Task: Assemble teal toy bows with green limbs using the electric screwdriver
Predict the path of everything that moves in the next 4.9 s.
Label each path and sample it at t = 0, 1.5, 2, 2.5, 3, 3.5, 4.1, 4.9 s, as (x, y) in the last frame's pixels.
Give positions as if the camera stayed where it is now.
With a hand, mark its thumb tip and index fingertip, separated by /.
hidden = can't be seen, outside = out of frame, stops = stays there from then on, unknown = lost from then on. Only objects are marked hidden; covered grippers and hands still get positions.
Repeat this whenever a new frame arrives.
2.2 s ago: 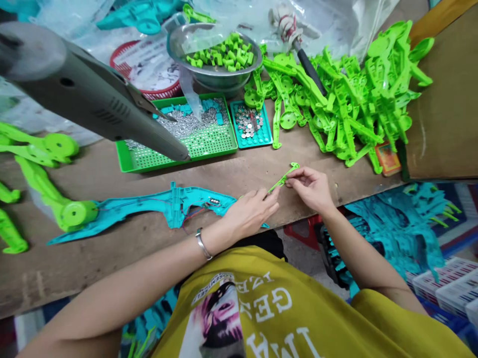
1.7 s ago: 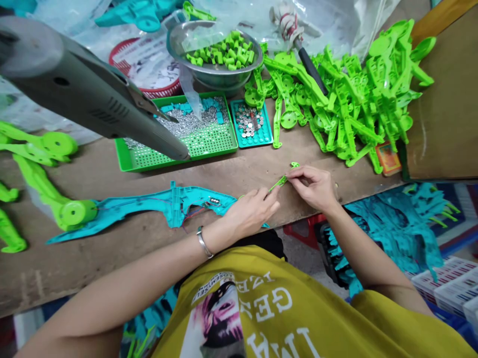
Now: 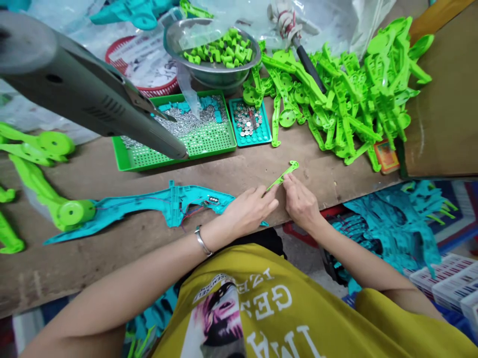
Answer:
green limb base half: (279, 181) (275, 186) (274, 187) (273, 186) (271, 190) stops
left hand: (264, 208)/(269, 206) (249, 208)/(250, 210) (253, 209)/(252, 211) (249, 200)/(248, 205) (249, 205)/(248, 209) (232, 207)/(234, 209) (228, 202)/(227, 206) (217, 207)/(219, 210)
right hand: (287, 192)/(278, 180) (265, 192)/(263, 191) (264, 193)/(262, 192) (264, 194)/(262, 192) (257, 199)/(255, 199) (258, 201)/(249, 206) (258, 200)/(250, 205) (242, 216)/(229, 207)

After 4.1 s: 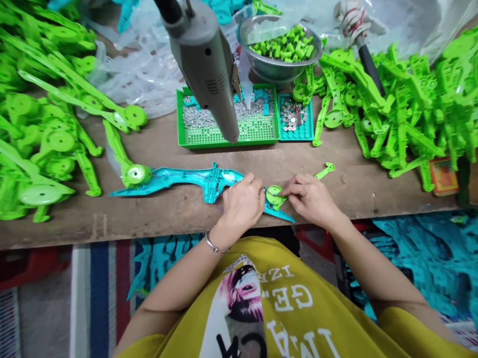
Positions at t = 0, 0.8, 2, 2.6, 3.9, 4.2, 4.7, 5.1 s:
green limb base half: (302, 187) (305, 183) (306, 183) (290, 192) (302, 186) stops
clear plastic limb insert: (246, 82) (246, 82) (246, 82) (246, 85) (315, 191) (311, 191) stops
left hand: (261, 189)/(259, 193) (252, 191)/(252, 195) (255, 184)/(253, 177) (249, 175)/(253, 173) (285, 217)/(291, 183) (285, 217)/(291, 184) (284, 216)/(291, 185) (287, 213)/(288, 198)
right hand: (290, 194)/(280, 197) (273, 205)/(261, 195) (268, 205)/(259, 194) (252, 103)/(248, 96) (303, 196)/(302, 193) (298, 196)/(299, 192) (295, 196)/(300, 192) (292, 196)/(300, 194)

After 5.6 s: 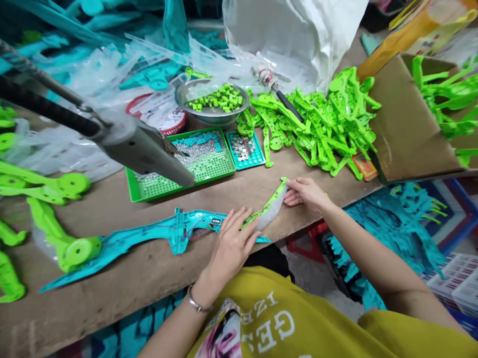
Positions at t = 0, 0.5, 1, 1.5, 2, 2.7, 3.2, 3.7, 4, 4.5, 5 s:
green limb cover half: hidden hidden hidden hidden (346, 152) (273, 205) (270, 204) (272, 200) stops
left hand: (258, 232)/(261, 219) (255, 232)/(263, 218) (260, 237)/(264, 217) (261, 241)/(268, 221) (258, 232)/(233, 197) (266, 226)/(262, 211) (263, 222)/(256, 205) (265, 223)/(267, 201) (269, 227)/(268, 201) (267, 225)/(268, 202) (272, 232)/(262, 199)
right hand: (283, 179)/(288, 187) (277, 179)/(285, 187) (420, 108)/(434, 94) outside (435, 54)/(419, 51) (292, 181)/(289, 179) (286, 180)/(283, 177) (282, 182)/(285, 178) (280, 183)/(286, 179) (279, 179)/(290, 178) (264, 205)/(269, 202)

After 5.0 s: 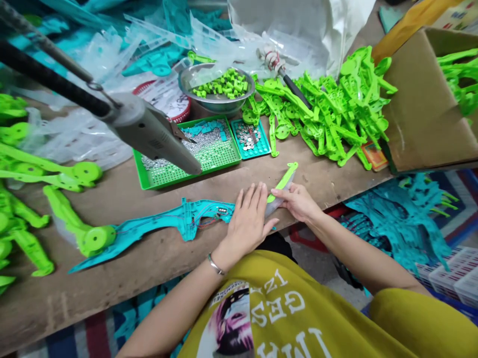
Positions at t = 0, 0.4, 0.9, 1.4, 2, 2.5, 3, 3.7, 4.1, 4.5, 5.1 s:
clear plastic limb insert: (278, 202) (277, 206) (276, 202) (267, 201) stops
green limb cover half: (277, 189) (272, 199) (267, 201) (252, 200) (244, 207) (248, 201) (248, 201) (250, 201) (249, 202) (252, 197) (252, 198)
gray electric screwdriver: (152, 134) (152, 134) (152, 134) (152, 134) (154, 135) (214, 119) (218, 118) (227, 194) (237, 200) (242, 209) (229, 116)
left hand: (277, 220)/(268, 188) (252, 217)/(250, 207) (249, 219)/(246, 208) (228, 207)/(233, 191) (236, 240)/(230, 223) (235, 225)/(239, 209) (236, 223)/(238, 208) (241, 223)/(239, 206) (242, 222)/(238, 206) (240, 221)/(239, 206) (244, 224)/(244, 206)
right hand: (270, 194)/(274, 191) (271, 194)/(276, 191) (288, 164)/(288, 167) (276, 161)/(279, 154) (174, 174)/(169, 140) (195, 131)/(202, 122) (201, 133)/(211, 127) (222, 201)/(223, 187) (227, 211)/(227, 198) (225, 229)/(230, 219) (210, 130)/(219, 120)

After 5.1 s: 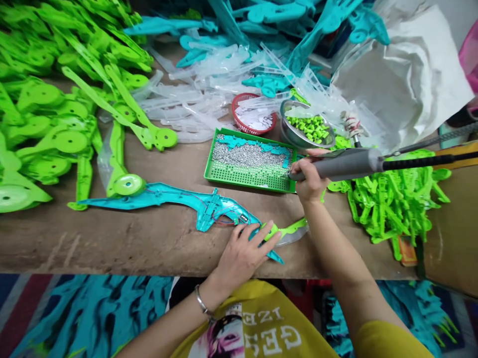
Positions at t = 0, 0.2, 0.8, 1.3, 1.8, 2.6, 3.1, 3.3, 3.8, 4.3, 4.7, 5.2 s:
teal bow body with wiring: (209, 208) (209, 208) (209, 208) (209, 208) (209, 208) (209, 208) (209, 208) (209, 208) (209, 208) (209, 208) (228, 215) (239, 236)
green limb cover half: (287, 230) (287, 229) (290, 229) (290, 228) (287, 232) (289, 229) (294, 227) (295, 227) (295, 228) (296, 233) (325, 230) (325, 230)
gray electric screwdriver: (341, 165) (338, 162) (404, 201) (382, 235) (374, 216) (342, 156) (420, 210) (409, 212) (399, 211) (355, 200) (311, 180) (306, 166)
left hand: (269, 251)/(280, 235) (268, 250)/(280, 235) (268, 250)/(280, 234) (268, 250)/(281, 235) (268, 249)/(280, 235) (267, 249)/(280, 234) (265, 247)/(279, 234) (264, 247)/(279, 234) (264, 246)/(279, 234) (278, 252)/(289, 235) (237, 239)/(235, 206) (248, 253)/(240, 227)
right hand: (302, 160)/(311, 154) (299, 158)/(307, 153) (332, 190)/(340, 182) (326, 222)/(335, 216) (315, 216)/(319, 203) (303, 155)/(308, 152) (367, 195)/(373, 193) (357, 199)/(364, 195) (348, 200)/(353, 201) (301, 205)/(309, 186) (267, 190)/(276, 185) (289, 204)/(303, 186)

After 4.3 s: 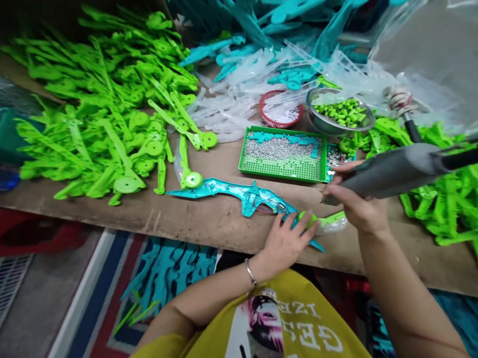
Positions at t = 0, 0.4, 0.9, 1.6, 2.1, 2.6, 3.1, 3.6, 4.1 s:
teal bow body with wiring: (250, 197) (259, 200) (269, 217) (274, 218) stops
green limb cover half: (327, 221) (369, 222) stops
gray electric screwdriver: (388, 173) (338, 157) (331, 144) stops
left hand: (309, 238)/(319, 223) (267, 221)/(265, 191) (278, 235)/(270, 211) (284, 208)/(287, 200) (300, 210)/(304, 211) (307, 215)/(305, 219) (308, 215)/(306, 216) (307, 216)/(311, 219) (309, 216)/(311, 221)
right hand: (329, 185)/(338, 167) (294, 174)/(303, 170) (318, 189)/(333, 170) (283, 238)/(282, 237) (310, 212)/(310, 210) (318, 222)/(316, 225) (315, 228)/(313, 228) stops

